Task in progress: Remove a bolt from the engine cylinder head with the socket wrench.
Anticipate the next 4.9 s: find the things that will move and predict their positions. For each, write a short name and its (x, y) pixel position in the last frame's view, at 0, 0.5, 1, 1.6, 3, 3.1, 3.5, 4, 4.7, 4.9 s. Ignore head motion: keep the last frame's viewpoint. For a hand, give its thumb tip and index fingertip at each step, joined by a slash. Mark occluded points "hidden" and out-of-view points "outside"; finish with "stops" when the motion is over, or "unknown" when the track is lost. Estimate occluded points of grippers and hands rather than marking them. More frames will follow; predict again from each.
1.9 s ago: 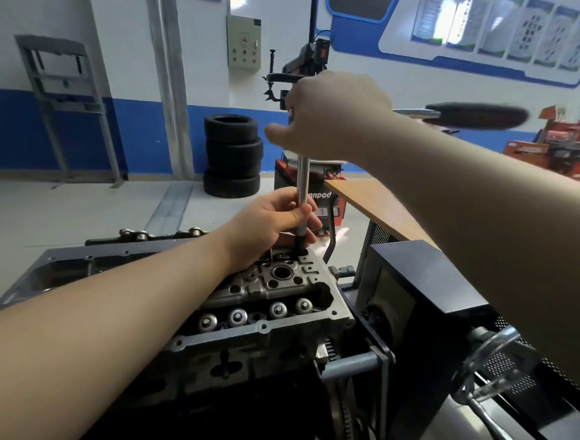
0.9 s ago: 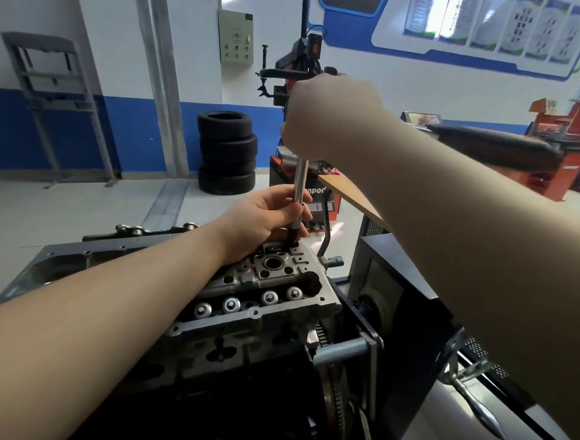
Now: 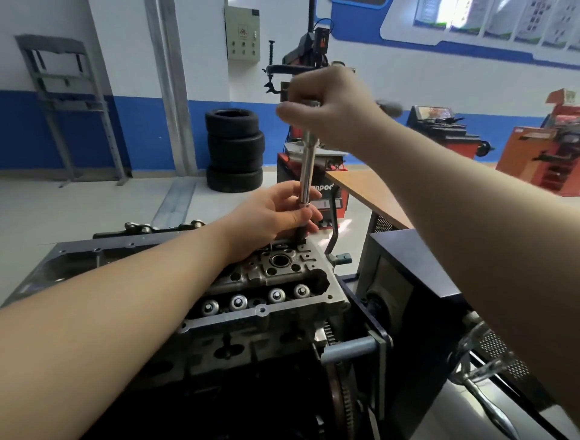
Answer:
ratchet wrench with black grip: (358, 108) (388, 106) (399, 101) (388, 100) (430, 106) (431, 103) (410, 105) (408, 95) (443, 214) (438, 238)
right hand: (281, 104)/(299, 121) (276, 107)/(302, 118) (268, 111)/(294, 112) (265, 111)/(295, 120) (281, 100)/(311, 109) (270, 104)/(305, 112) (269, 87)/(292, 124) (298, 86)/(328, 119) (382, 192)/(387, 193) (394, 231)/(387, 214)

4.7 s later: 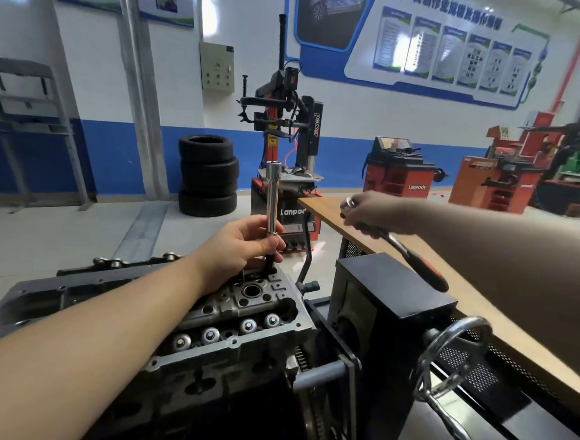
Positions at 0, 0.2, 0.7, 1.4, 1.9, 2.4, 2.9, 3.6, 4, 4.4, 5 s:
ratchet wrench with black grip: (396, 243) (395, 264) (407, 282) stops
left hand: (275, 242)/(280, 234) (278, 241)/(281, 234) (272, 242)/(279, 235) (276, 233)/(284, 225) (276, 205)/(291, 183) (275, 218)/(277, 204) (270, 215)/(279, 203) (267, 226)/(281, 223) (273, 230)/(280, 224) (271, 247)/(281, 241) (270, 252)/(276, 242)
right hand: (345, 223)/(350, 224) (359, 258)/(352, 242) (365, 263)/(346, 244) (287, 243)/(288, 226) (257, 243)/(269, 241) (260, 243)/(268, 245) (263, 243)/(266, 251) (261, 245)/(263, 252) (285, 161)/(268, 165) (264, 167)/(265, 176) (242, 153)/(263, 190)

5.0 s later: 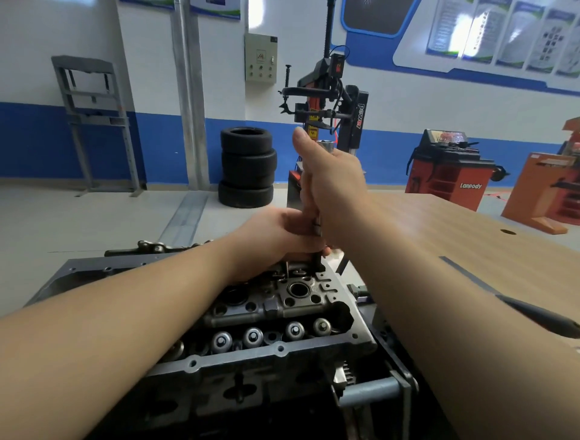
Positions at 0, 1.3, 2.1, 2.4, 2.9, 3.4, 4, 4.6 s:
chrome extension bar with socket bit: (320, 207) (325, 207) (330, 208) (325, 210) (324, 209) (328, 204) (321, 200) (329, 194)
left hand: (320, 247)/(327, 236) (323, 240)/(329, 234) (327, 241)/(339, 233) (322, 246)/(330, 234) (323, 246)/(332, 236) (323, 249)/(330, 246) (325, 250)/(325, 234) (323, 246)/(318, 230)
right hand: (296, 131)/(318, 174) (307, 138)/(326, 157) (327, 150)/(326, 161) (305, 150)/(335, 166) (298, 141)/(314, 167) (306, 140)/(313, 162) (299, 139)/(308, 168) (314, 185)/(323, 183)

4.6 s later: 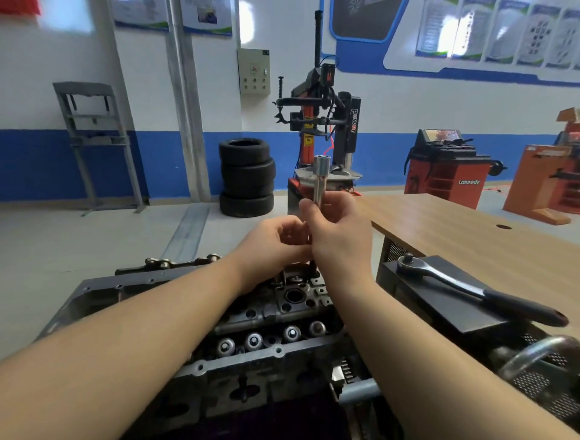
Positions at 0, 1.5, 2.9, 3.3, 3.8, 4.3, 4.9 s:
left hand: (315, 255)/(311, 240) (324, 251)/(326, 235) (318, 250)/(328, 230) (321, 246)/(326, 228) (332, 244)/(313, 231) (325, 252)/(328, 230) (317, 245)/(327, 231)
right hand: (302, 200)/(311, 197) (300, 173)/(347, 177) (308, 173)/(314, 177) (303, 170)/(321, 176) (289, 166)/(328, 176) (295, 165)/(329, 171) (304, 163)/(315, 171)

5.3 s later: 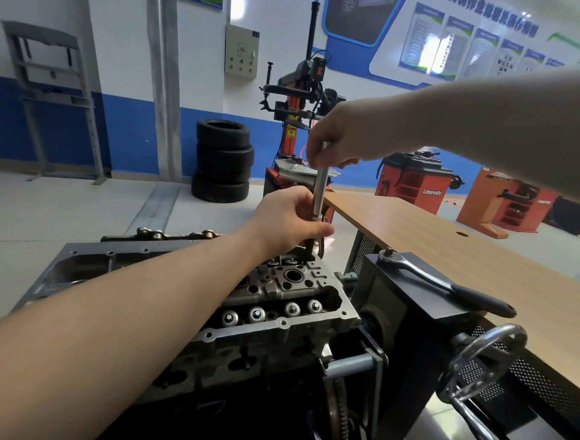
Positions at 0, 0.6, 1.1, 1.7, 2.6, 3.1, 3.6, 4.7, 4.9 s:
left hand: (331, 227)/(322, 214) (322, 230)/(330, 216) (328, 234)/(324, 220) (331, 238)/(323, 220) (316, 231)/(327, 218) (318, 228)/(328, 217) (321, 231)/(326, 218) (321, 233)/(326, 217) (324, 236)/(324, 221)
right hand: (315, 160)/(318, 169) (315, 148)/(339, 158) (319, 148)/(339, 158) (316, 146)/(348, 156) (341, 148)/(324, 165) (318, 156)/(311, 164) (327, 158)/(315, 159) (339, 153)/(325, 161) (313, 145)/(341, 157)

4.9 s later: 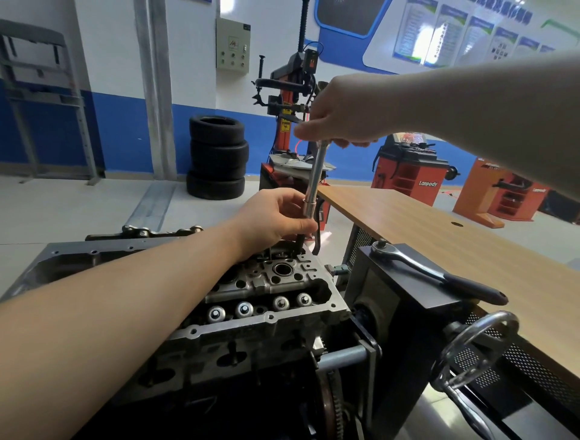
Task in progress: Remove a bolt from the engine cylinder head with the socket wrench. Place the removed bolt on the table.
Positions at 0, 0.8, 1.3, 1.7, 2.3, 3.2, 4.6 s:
chrome extension bar with socket bit: (312, 188) (316, 191) (308, 186) (306, 185) (310, 187) (304, 180) (461, 200)
left hand: (313, 229)/(313, 214) (315, 227)/(314, 205) (312, 221)/(314, 203) (313, 218)/(314, 200) (314, 221)/(317, 203) (308, 213)/(310, 203) (473, 220)/(438, 226)
right hand: (298, 136)/(327, 147) (305, 137)/(332, 145) (325, 149)/(306, 159) (317, 148)/(302, 154) (295, 141)/(310, 147) (293, 80)/(299, 116) outside

